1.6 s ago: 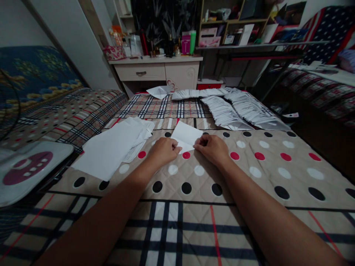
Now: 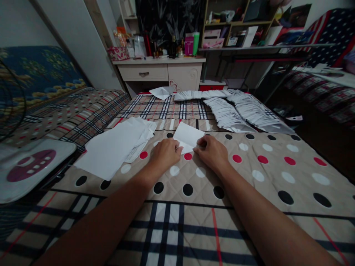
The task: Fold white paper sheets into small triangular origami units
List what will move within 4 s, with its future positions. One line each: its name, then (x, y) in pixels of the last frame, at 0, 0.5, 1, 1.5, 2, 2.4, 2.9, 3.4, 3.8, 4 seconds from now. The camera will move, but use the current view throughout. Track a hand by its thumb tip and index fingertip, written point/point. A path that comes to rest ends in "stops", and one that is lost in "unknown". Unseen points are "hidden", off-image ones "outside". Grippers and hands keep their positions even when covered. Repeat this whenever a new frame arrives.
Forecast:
folded white paper sheet: (188, 137) (187, 136) (188, 134) (190, 127) (188, 129) (189, 129) (189, 130) (191, 126) (189, 127) (187, 126)
left hand: (181, 148)/(177, 152) (181, 147)/(177, 152) (180, 140)/(179, 143) (180, 134)/(179, 139) (177, 133)/(175, 138) (177, 133)/(175, 139) (176, 134)/(168, 124) (159, 120)/(161, 124) (193, 138)/(188, 147) (186, 134)/(183, 145)
right hand: (196, 148)/(199, 145) (196, 145)/(200, 141) (193, 143)/(197, 149) (191, 139)/(193, 148) (195, 141)/(193, 151) (187, 143)/(191, 153) (187, 143)/(190, 155) (190, 140)/(191, 151) (186, 141)/(188, 156) (184, 143)/(185, 156)

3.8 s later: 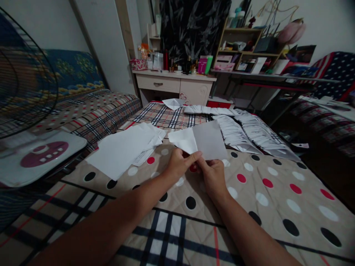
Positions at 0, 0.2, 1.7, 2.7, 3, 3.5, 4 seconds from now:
folded white paper sheet: (200, 140) (198, 140) (196, 148) (190, 154) stops
left hand: (203, 151)/(196, 159) (196, 147)/(191, 156) (180, 147)/(182, 148) (188, 168)/(186, 168) (188, 163)/(186, 164) (189, 165)/(184, 167) (188, 163)/(184, 166)
right hand: (195, 154)/(195, 168) (193, 155)/(192, 168) (206, 156)/(213, 137) (200, 167)/(196, 168) (198, 158)/(199, 158) stops

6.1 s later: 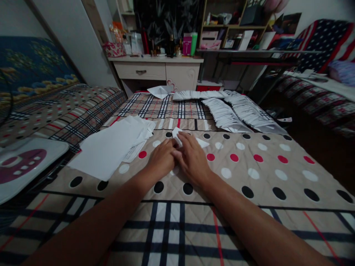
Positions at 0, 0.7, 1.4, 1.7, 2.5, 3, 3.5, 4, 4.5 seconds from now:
folded white paper sheet: (183, 137) (188, 141) (188, 142) (188, 142) (185, 150) stops
left hand: (180, 150)/(182, 150) (182, 153)/(187, 147) (184, 140)/(178, 129) (183, 136)/(179, 130) (179, 147)/(181, 139) (181, 149)/(181, 140) (186, 149)/(182, 143) (185, 149)/(183, 148) (177, 151)/(182, 153)
right hand: (173, 151)/(176, 135) (171, 178)/(190, 148) (172, 177)/(189, 150) (190, 155)/(191, 152) (191, 150)/(193, 138) (192, 150)/(194, 139) (191, 149)/(191, 136) (194, 146)/(190, 147) (199, 151)/(190, 150)

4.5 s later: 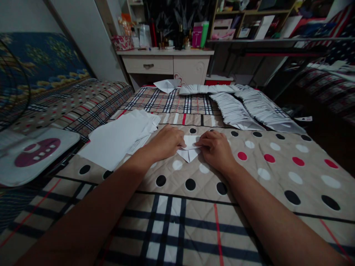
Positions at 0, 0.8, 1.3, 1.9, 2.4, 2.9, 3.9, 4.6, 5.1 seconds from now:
folded white paper sheet: (189, 148) (189, 146) (191, 136) (193, 136) (191, 138) (194, 137) (194, 137) (201, 136) (195, 142)
left hand: (181, 147)/(186, 149) (183, 148)/(179, 129) (186, 126)/(181, 123) (190, 129)/(181, 126) (181, 118)/(180, 131) (193, 132)/(184, 129) (195, 130)/(189, 130) (179, 130)/(184, 128) (178, 141)/(184, 145)
right hand: (205, 147)/(195, 146) (199, 146)/(206, 129) (201, 140)/(204, 144) (199, 142)/(202, 143) (205, 138)/(205, 142) (204, 138)/(208, 147) (202, 141)/(202, 144) (216, 140)/(214, 138) (215, 149)/(206, 147)

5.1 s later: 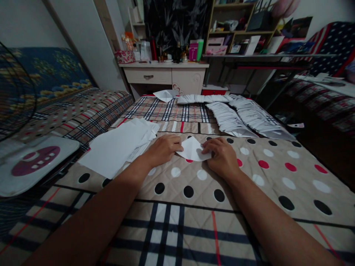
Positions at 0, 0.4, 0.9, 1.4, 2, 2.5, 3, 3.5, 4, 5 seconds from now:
folded white paper sheet: (192, 149) (193, 146) (193, 145) (193, 147) (193, 147) (192, 147) (192, 146) (195, 141) (191, 136) (213, 137)
left hand: (176, 149)/(182, 152) (186, 153)/(191, 152) (185, 144)/(184, 147) (185, 145)/(183, 146) (186, 146)/(182, 143) (180, 147)/(174, 143) (179, 148)/(174, 145) (183, 135)/(176, 129) (198, 144)/(194, 145) (203, 145)/(197, 143)
right hand: (211, 156)/(203, 154) (203, 153)/(201, 154) (205, 144)/(207, 150) (204, 150)/(210, 156) (205, 152)/(212, 157) (205, 153)/(206, 149) (205, 154)/(206, 151) (197, 148)/(201, 153) (195, 146)/(196, 149) (205, 140)/(204, 150)

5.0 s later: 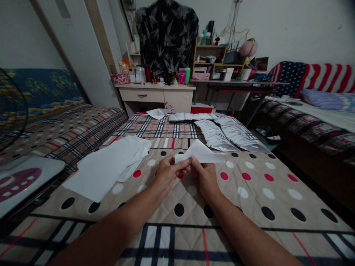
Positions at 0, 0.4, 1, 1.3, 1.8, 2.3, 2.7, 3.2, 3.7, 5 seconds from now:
folded white paper sheet: (199, 154) (190, 150) (185, 147) (180, 149) (179, 149) (173, 150) (168, 157) (180, 165) (193, 167) (182, 169)
left hand: (190, 161)/(186, 160) (179, 155)/(177, 157) (169, 145)/(167, 144) (179, 154)/(171, 139) (177, 155)/(172, 140) (171, 153)/(169, 139) (177, 153)/(173, 144) (177, 166)/(184, 153) (190, 175)/(195, 156) (187, 164)/(184, 165)
right hand: (192, 156)/(192, 166) (204, 154)/(202, 162) (202, 156)/(197, 165) (199, 157)/(194, 167) (196, 158)/(192, 169) (188, 163)/(186, 176) (176, 170)/(181, 187) (182, 169)/(182, 166) (195, 164)/(193, 160) (188, 162)/(188, 164)

